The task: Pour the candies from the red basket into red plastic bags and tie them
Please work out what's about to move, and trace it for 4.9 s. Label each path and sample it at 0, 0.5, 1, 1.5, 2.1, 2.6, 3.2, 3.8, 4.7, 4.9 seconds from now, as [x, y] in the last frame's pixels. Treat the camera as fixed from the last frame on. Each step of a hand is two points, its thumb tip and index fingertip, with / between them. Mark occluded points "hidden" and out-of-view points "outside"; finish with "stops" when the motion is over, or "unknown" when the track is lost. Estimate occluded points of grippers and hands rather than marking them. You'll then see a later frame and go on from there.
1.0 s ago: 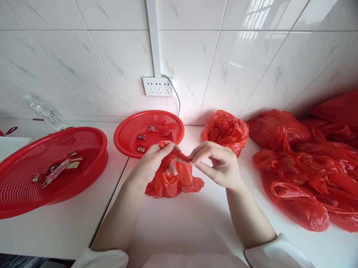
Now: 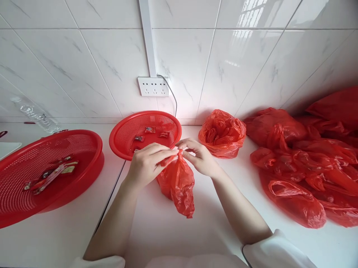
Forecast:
red plastic bag, filled: [179, 181] [184, 173] [188, 172] [197, 169] outside [357, 153] [332, 147] stops
red plastic bag with handles: hidden hidden hidden hidden hidden hidden [230, 129] [236, 112] [165, 146] [171, 154]
left hand: [169, 157]/[178, 155] [151, 148]/[146, 160] [148, 148]/[146, 160] [165, 162]/[165, 153] [156, 162]/[157, 155] unknown
right hand: [180, 152]/[177, 154] [202, 142]/[204, 150] [233, 132]/[235, 144] [199, 169]/[199, 151] [292, 148]/[285, 146] [313, 134]/[315, 129] [232, 133]/[230, 135] [237, 123]/[242, 121] [214, 167]/[209, 165] [207, 157]/[204, 151]

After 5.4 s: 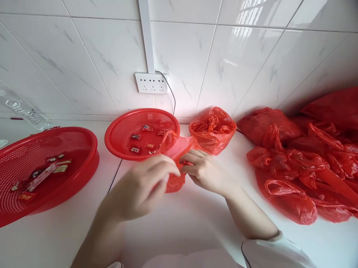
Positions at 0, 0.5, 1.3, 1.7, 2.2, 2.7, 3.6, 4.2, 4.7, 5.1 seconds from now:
red plastic bag with handles: [176, 159] [189, 195] [179, 195] [177, 182] [175, 189] [175, 184] [172, 183] stops
red plastic mesh basket: [142, 133] [142, 133] [142, 133] [142, 133] [142, 133] [142, 133] [144, 136] [162, 126] [162, 127] [166, 128]
red candy packet with white ends: hidden [161, 149] [161, 149] [161, 149] [161, 149] [161, 149] [161, 149] [161, 149] [169, 160] [183, 133]
left hand: [165, 177]/[176, 176] [188, 188]/[183, 187] [169, 203]/[172, 182] [166, 190]/[167, 175] [163, 187]/[168, 181] [153, 191]/[175, 172] [146, 156]/[151, 153] [160, 171]/[166, 164] [162, 170]/[166, 160] [164, 172]/[169, 165]
right hand: [191, 167]/[185, 176] [208, 181]/[207, 192] [189, 191]/[187, 183] [185, 182]/[184, 186] [187, 183]/[189, 189] [191, 188]/[181, 176] [190, 178]/[182, 172] [179, 156]/[174, 150] [173, 167]/[167, 161] [185, 136]/[180, 134]

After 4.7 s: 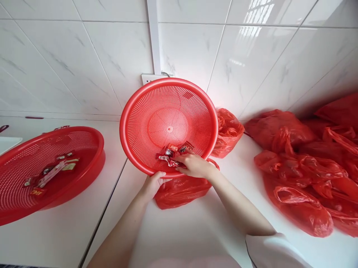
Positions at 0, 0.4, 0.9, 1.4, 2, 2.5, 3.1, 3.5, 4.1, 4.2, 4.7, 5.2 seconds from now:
red plastic mesh basket: [169, 128] [173, 130] [166, 126] [151, 122] [161, 121] [166, 124] [147, 117] [140, 116] [178, 121] [175, 122] [160, 121] [137, 115]
red candy packet with white ends: [174, 161] [189, 135] [189, 141] [182, 149] [179, 168] stops
red and gold candy packet: hidden hidden hidden hidden [182, 152] [181, 149] [183, 149] [177, 173] [173, 175] [172, 175] [168, 177] [168, 177]
red candy with white label: [163, 158] [163, 158] [163, 158] [163, 158] [163, 158] [163, 158] [163, 158] [163, 158] [164, 157] [167, 161] [177, 162] [179, 163]
left hand: [166, 171]/[171, 161] [168, 173]/[174, 166] [165, 170]/[170, 162] [159, 166]/[162, 158] [165, 169]/[167, 159] [165, 170]/[169, 161] [157, 165]/[160, 157] [155, 164]/[155, 153] [171, 175]/[171, 164] [170, 173]/[171, 162] [163, 168]/[165, 157] [153, 163]/[153, 155]
right hand: [177, 168]/[172, 162] [191, 137]/[185, 135] [188, 142]/[184, 142] [184, 158]/[181, 159] [181, 161]/[175, 152] [184, 152]/[177, 144] [183, 151]/[180, 141] [177, 180]/[174, 173] [171, 166]/[162, 160] [171, 170]/[163, 162] [176, 166]/[170, 162] [183, 158]/[179, 158]

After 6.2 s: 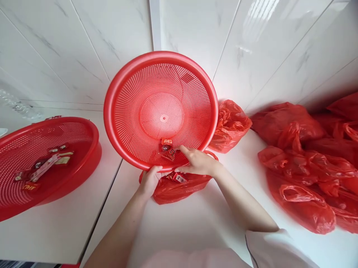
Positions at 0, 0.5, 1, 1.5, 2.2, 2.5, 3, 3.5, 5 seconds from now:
red plastic mesh basket: [161, 112] [157, 111] [133, 108] [128, 104] [176, 111] [161, 104] [128, 97] [151, 100] [139, 92]
red and black patterned candy packet: [169, 154] [179, 159] [181, 146] [183, 164] [184, 167] stops
small dark wrapped candy: [165, 147] [165, 147] [165, 147] [165, 147] [176, 157] [178, 149] [180, 156] hidden hidden
small red candy with yellow lettering: [167, 141] [167, 141] [167, 141] [167, 141] [167, 141] [167, 141] [167, 141] [172, 141] [168, 174]
left hand: [164, 165]/[166, 155] [160, 163]/[165, 157] [149, 158]/[150, 154] [147, 158]/[147, 149] [169, 168]/[171, 155] [162, 164]/[164, 150] [148, 158]/[144, 141] [155, 162]/[154, 146] [147, 164]/[154, 154]
right hand: [177, 170]/[173, 149] [174, 167]/[170, 160] [181, 152]/[176, 148] [188, 166]/[185, 165] [175, 162]/[169, 153] [181, 149]/[173, 142] [177, 162]/[172, 152] [175, 154]/[172, 145] [185, 148]/[187, 139]

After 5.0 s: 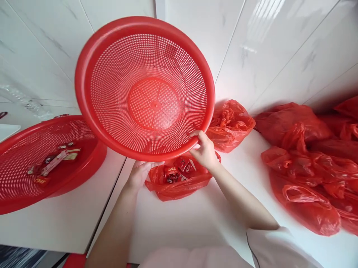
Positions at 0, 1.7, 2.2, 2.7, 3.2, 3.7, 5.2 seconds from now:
red plastic bag with handles: [180, 179] [180, 179] [180, 179] [180, 179] [180, 179] [197, 216] [191, 179]
red plastic mesh basket: [145, 91] outside [40, 174] [40, 162] stops
red plastic mesh basket: [48, 161] hidden [158, 127] stops
right hand: [188, 146]/[190, 137] [140, 200]/[139, 182] [92, 180]/[99, 164] [136, 200]/[128, 196] [220, 153]/[217, 144] [214, 148]/[213, 148] [194, 157]/[186, 143]

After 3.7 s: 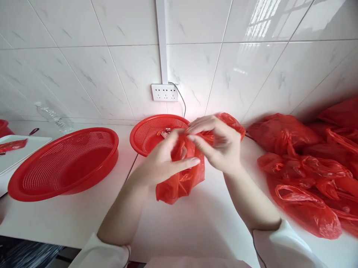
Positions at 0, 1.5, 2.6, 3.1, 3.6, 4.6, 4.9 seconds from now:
red plastic bag with handles: [180, 171] [183, 163] [189, 160] [190, 170] [199, 173] [267, 152] [267, 152]
left hand: [197, 159]/[194, 145] [178, 150]/[182, 152] [147, 154]/[143, 156] [164, 157]/[159, 163] [166, 153]/[164, 155] [169, 152]/[166, 157] [170, 153]/[168, 158]
right hand: [192, 136]/[190, 136] [187, 152]/[180, 141] [255, 122]/[250, 146] [218, 149]/[215, 151] [203, 163]/[205, 166] [232, 139]/[233, 131] [245, 126]/[244, 123]

